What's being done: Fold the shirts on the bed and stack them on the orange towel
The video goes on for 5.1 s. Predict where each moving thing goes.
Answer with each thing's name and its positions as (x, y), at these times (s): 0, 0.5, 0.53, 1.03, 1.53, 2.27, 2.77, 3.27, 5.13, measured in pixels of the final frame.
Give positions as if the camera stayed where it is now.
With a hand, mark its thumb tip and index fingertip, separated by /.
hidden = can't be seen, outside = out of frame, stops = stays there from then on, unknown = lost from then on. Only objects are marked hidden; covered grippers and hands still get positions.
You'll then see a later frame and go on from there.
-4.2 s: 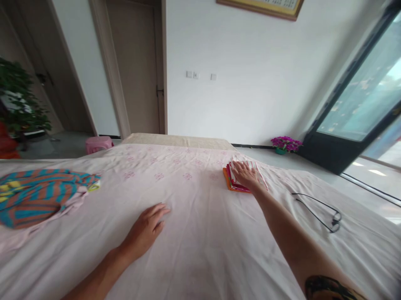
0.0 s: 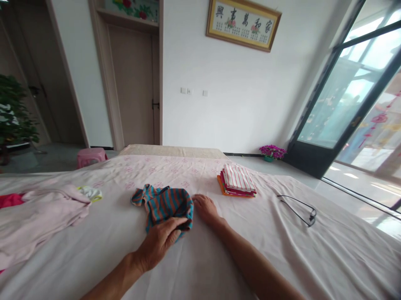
teal and orange striped shirt: (167, 207) (173, 223) (173, 223) (179, 183) (179, 209) (171, 217) (156, 187) (162, 189) (163, 213)
left hand: (176, 231)/(184, 223) (150, 202)/(153, 193) (148, 201)/(152, 193) (137, 196)/(135, 200) (153, 201)/(152, 196) unknown
right hand: (196, 200)/(192, 200) (192, 212)/(190, 207) (194, 209)/(191, 208) (213, 170)/(211, 172) (213, 183)/(208, 186) (193, 187)/(193, 189) (208, 157)/(206, 157) (213, 178)/(212, 177) (221, 226)/(215, 228)

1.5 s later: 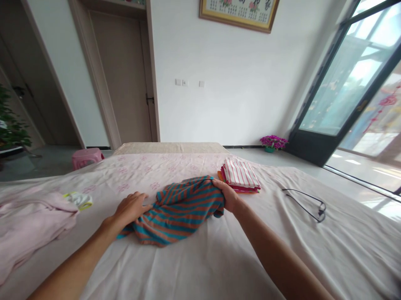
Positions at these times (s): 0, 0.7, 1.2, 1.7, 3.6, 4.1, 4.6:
teal and orange striped shirt: (177, 212) (168, 221) (151, 190) (157, 191) (159, 219) (158, 221) (158, 222)
right hand: (213, 182)/(208, 185) (191, 186)/(191, 188) (206, 153)/(205, 153) (214, 175)/(213, 175) (224, 230)/(218, 232) (210, 193)/(204, 184) (206, 187)/(206, 183)

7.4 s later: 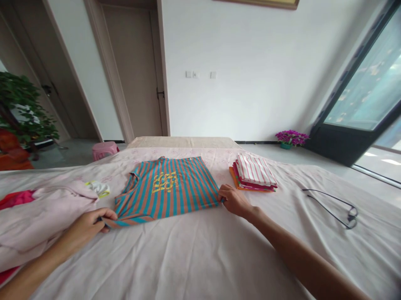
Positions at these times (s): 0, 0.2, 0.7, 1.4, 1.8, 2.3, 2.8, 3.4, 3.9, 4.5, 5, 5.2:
left hand: (106, 222)/(114, 218) (96, 235)/(100, 236) (157, 182)/(158, 176) (149, 191)/(146, 182) (148, 191)/(149, 183) (149, 193)/(149, 183) (134, 208)/(137, 197) (105, 255)/(115, 245) (129, 208)/(126, 201) (120, 218)/(122, 216) (122, 195)/(122, 185) (120, 196)/(116, 189)
right hand: (228, 200)/(221, 203) (234, 207)/(226, 210) (168, 186)/(170, 175) (206, 175)/(208, 170) (180, 175)/(181, 169) (204, 173)/(209, 167) (202, 190)/(203, 181) (209, 210)/(206, 203) (215, 210)/(204, 200) (216, 205)/(212, 207) (208, 189)/(207, 190) (209, 184)/(209, 182)

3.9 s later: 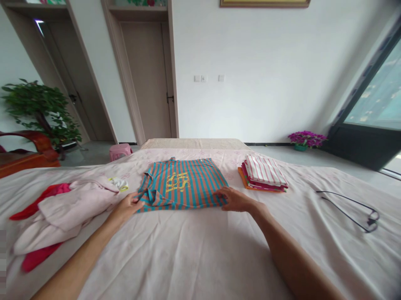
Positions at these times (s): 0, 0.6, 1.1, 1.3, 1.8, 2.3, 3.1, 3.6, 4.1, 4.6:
teal and orange striped shirt: (182, 185) (180, 187) (178, 191) (177, 191) (178, 191) (176, 200) (176, 195) (175, 196) stops
left hand: (146, 201)/(143, 195) (141, 208)/(141, 207) (142, 189)/(140, 181) (139, 190)/(134, 184) (133, 207)/(135, 195) (138, 207)/(141, 196) (135, 207)/(129, 209) (125, 223)/(123, 219) (147, 192)/(148, 184) (140, 182)/(138, 180)
right hand: (225, 207)/(214, 197) (225, 202)/(221, 204) (217, 187)/(216, 189) (219, 183)/(218, 181) (221, 185)/(215, 178) (220, 188)/(219, 181) (220, 186)/(219, 178) (220, 182)/(218, 176) (206, 192)/(201, 191) (207, 191)/(202, 190)

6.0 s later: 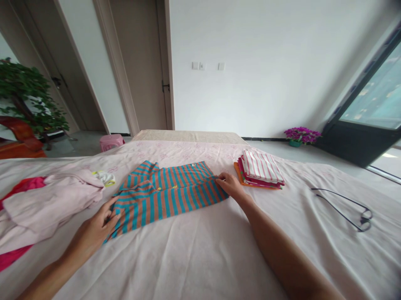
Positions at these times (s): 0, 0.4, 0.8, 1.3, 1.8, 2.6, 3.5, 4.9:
right hand: (218, 180)/(218, 182) (217, 180)/(217, 179) (217, 182)/(218, 179) (217, 178)/(215, 172) (221, 183)/(221, 177) (180, 183)/(173, 181) (138, 192)/(132, 190) (205, 162)/(201, 162)

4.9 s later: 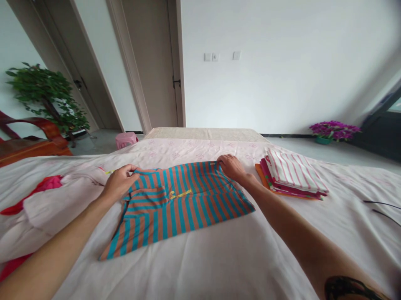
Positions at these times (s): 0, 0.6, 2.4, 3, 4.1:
teal and orange striped shirt: (178, 203) (178, 211) (178, 215) (181, 207) (183, 208)
right hand: (222, 164)/(218, 164) (238, 184)/(228, 182) (200, 220)/(185, 222) (156, 243)/(156, 240) (232, 181)/(238, 182)

